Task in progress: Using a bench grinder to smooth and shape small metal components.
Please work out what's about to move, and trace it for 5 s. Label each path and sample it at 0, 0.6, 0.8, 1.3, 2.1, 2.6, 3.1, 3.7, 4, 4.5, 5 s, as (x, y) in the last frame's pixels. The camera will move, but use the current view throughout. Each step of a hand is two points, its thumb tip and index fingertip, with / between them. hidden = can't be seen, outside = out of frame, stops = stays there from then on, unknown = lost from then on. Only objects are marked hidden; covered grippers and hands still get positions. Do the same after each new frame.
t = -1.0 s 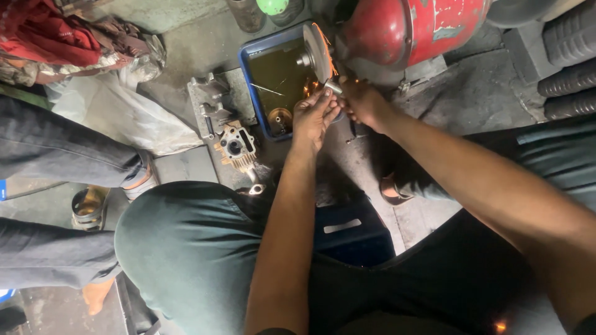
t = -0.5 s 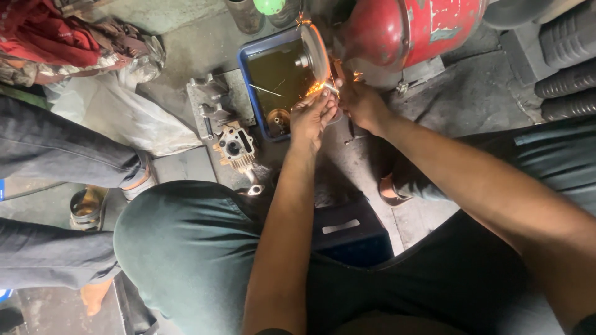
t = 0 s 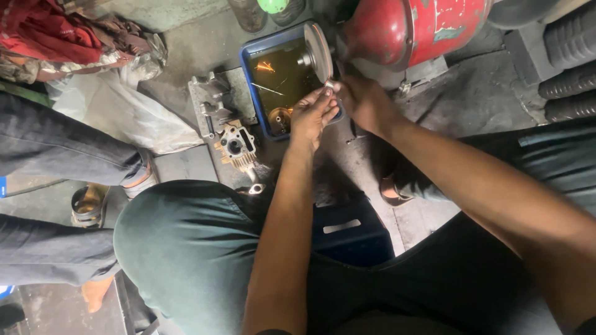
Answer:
small silver metal cylinder: (332, 86) (334, 85) (332, 87) (333, 85) (332, 85) (328, 83) (332, 83) (330, 83) (332, 82) (327, 85) (355, 100)
left hand: (328, 91)/(331, 88) (329, 90)/(331, 88) (328, 91)/(330, 88) (329, 89)/(331, 88) (328, 90)/(329, 88) (326, 90)/(330, 86) (328, 88)/(330, 86) (326, 87)/(329, 85) (327, 87)/(329, 86) (325, 90)/(328, 87) (339, 107)/(341, 98)
right hand: (340, 81)/(341, 87) (342, 72)/(341, 96) (341, 79)/(342, 96) (340, 82)/(335, 94) (340, 80)/(335, 91) (334, 86)/(338, 89) (340, 76)/(343, 98) (333, 84)/(332, 79) (338, 73)/(341, 99) (333, 89)/(333, 86) (353, 77)/(352, 96)

